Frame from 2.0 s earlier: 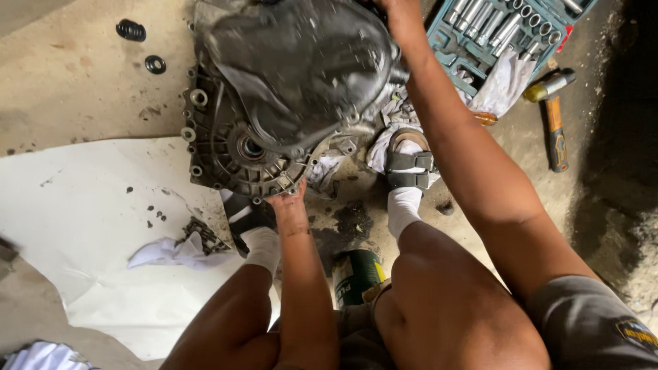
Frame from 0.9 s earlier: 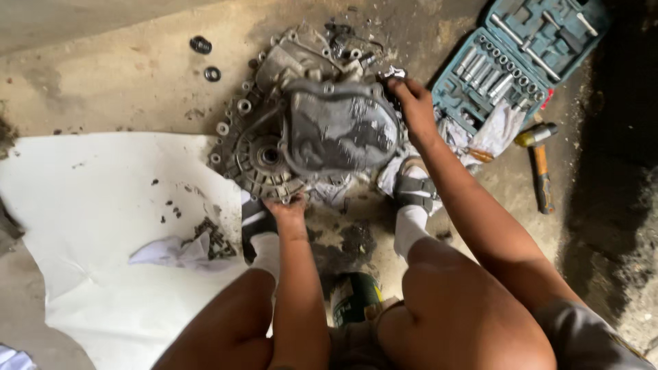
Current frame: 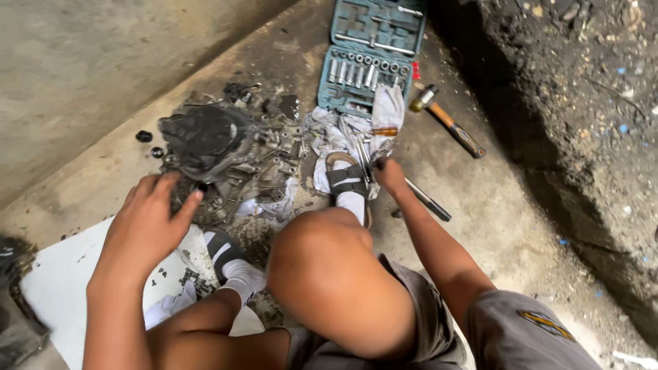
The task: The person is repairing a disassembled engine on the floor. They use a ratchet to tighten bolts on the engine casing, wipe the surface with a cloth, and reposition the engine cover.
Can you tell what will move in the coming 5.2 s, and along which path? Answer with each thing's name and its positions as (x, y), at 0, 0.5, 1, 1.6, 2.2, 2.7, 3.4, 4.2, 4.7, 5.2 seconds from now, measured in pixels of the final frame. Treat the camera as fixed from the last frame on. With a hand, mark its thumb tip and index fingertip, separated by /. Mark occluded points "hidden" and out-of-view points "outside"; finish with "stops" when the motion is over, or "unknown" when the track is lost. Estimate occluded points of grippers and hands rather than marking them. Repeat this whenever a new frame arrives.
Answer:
chrome ratchet wrench: (363, 159) (363, 159) (363, 159) (363, 159) (363, 159) (369, 158) (311, 297) (165, 62) (223, 36) (208, 37)
left hand: (197, 194)/(175, 175) (216, 195)/(192, 181) (223, 183)/(199, 177) (230, 186)/(209, 174) (211, 213)/(190, 206) (210, 206)/(191, 197) (178, 180)/(185, 134) (141, 136)/(138, 149) (186, 197)/(175, 180) (188, 201)/(173, 186)
right hand: (376, 164)/(375, 158) (379, 185)/(383, 180) (384, 159)/(388, 155) (365, 165)/(369, 167) (363, 173)/(370, 169) (367, 179)/(378, 170) (392, 184)/(419, 134) (153, 54)/(202, 70) (215, 97)/(261, 87) (223, 125)/(256, 96)

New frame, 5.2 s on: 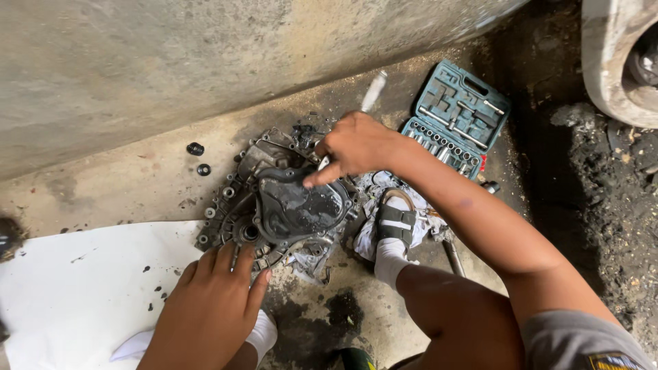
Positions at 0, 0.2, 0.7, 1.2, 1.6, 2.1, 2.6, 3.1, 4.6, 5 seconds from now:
chrome ratchet wrench: (352, 123) (371, 137) (376, 110) (367, 176) (353, 111) (366, 170) (373, 123) (370, 154) (372, 144) (374, 144)
left hand: (265, 277)/(245, 248) (269, 271)/(249, 256) (353, 139)/(344, 125) (354, 167)/(337, 148) (345, 151)/(328, 137) (350, 177)/(344, 137) (336, 139)/(327, 132) (330, 143)/(326, 132) (339, 160)/(331, 131) (342, 160)/(333, 129)
right hand: (316, 194)/(348, 166) (307, 166)/(357, 160) (355, 109)/(375, 118) (359, 180)/(371, 185) (374, 114)/(363, 103) (375, 190)/(374, 183) (383, 133)/(375, 118) (354, 172)/(363, 147) (346, 145)/(355, 154) (345, 144)/(355, 154)

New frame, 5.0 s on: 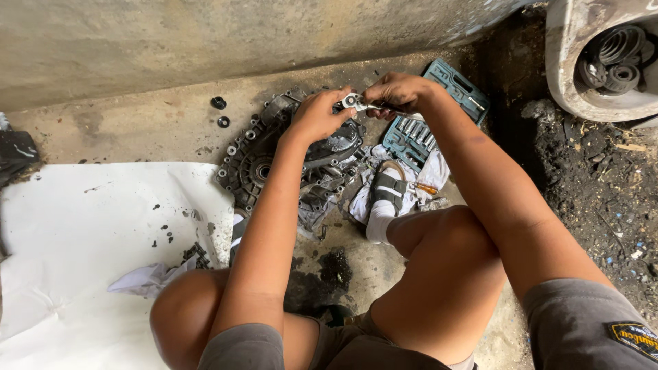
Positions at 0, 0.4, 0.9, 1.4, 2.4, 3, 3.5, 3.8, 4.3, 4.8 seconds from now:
chrome ratchet wrench: (380, 107) (386, 106) (368, 107) (359, 108) (361, 108) (343, 152) (383, 120) (380, 100) (372, 111) (365, 124)
left hand: (354, 112)/(348, 87) (356, 109)/(350, 87) (347, 92)/(341, 96) (338, 80)/(340, 89) (340, 84)/(338, 84) (353, 100)/(342, 104) (357, 91)/(347, 105) (355, 90)/(345, 101) (345, 94)/(338, 100) (344, 87)/(330, 104)
right hand: (359, 96)/(366, 109) (375, 112)/(368, 111) (356, 117)/(357, 110) (346, 112)/(350, 105) (345, 114)/(350, 106) (333, 125)/(329, 124) (367, 131)/(372, 123) (374, 107)/(390, 97) (366, 119)/(362, 113) (364, 144)/(363, 136)

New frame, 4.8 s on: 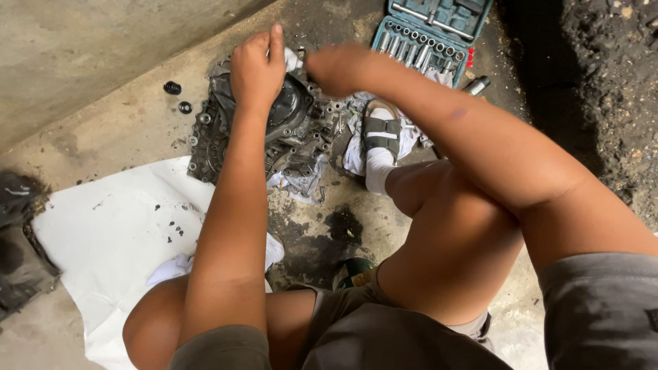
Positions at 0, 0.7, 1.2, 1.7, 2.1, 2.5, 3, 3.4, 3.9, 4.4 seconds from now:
chrome ratchet wrench: (321, 64) (306, 44) (312, 38) (318, 32) (322, 27) (326, 55) (322, 51) (313, 70) (319, 65) (323, 58)
right hand: (327, 88)/(324, 79) (322, 62)/(319, 53) unknown

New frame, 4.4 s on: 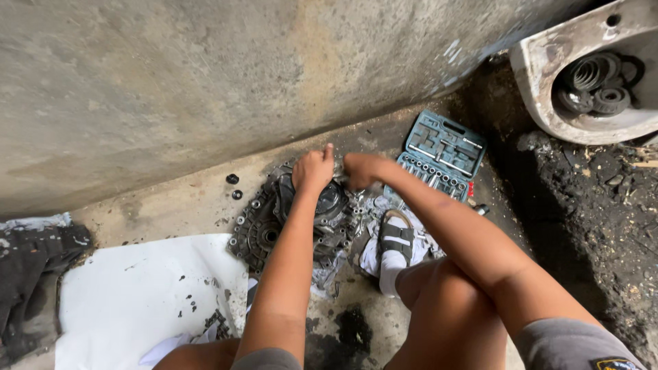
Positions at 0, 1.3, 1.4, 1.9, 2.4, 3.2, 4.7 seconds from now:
chrome ratchet wrench: (357, 179) (354, 195) (365, 160) (354, 144) (363, 159) (355, 145) (352, 192)
right hand: (347, 187)/(353, 181) (347, 191)/(356, 187) (351, 171)/(352, 168) (354, 163)/(350, 162) (353, 173)/(349, 169) (355, 163)/(352, 159) (342, 194)/(344, 192)

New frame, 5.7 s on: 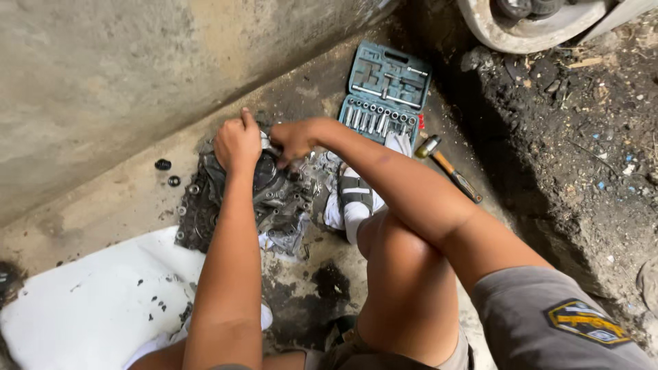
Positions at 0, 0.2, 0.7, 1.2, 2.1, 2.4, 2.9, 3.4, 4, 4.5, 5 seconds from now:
chrome ratchet wrench: (286, 156) (286, 107) (297, 145) (283, 127) (209, 196) (177, 201) (174, 192) (171, 170) (177, 155) (171, 166) (169, 165)
left hand: (252, 110)/(253, 130) (252, 109)/(254, 130) (257, 105)/(256, 129) (215, 105)/(220, 127) (205, 196)/(200, 214) (181, 204)/(174, 214) (188, 188)/(172, 191) (192, 163)/(163, 155) (193, 139)/(174, 137) (195, 147)/(171, 156) (194, 147)/(174, 169)
right hand: (293, 160)/(287, 151) (285, 126)/(277, 115) (290, 151)/(293, 145) (271, 136)/(268, 125) (213, 189)/(220, 193) (217, 166)/(208, 153) (222, 184)/(204, 164) (219, 188)/(225, 166) (210, 181)/(229, 163) (219, 183)/(224, 160) (195, 172)/(208, 167)

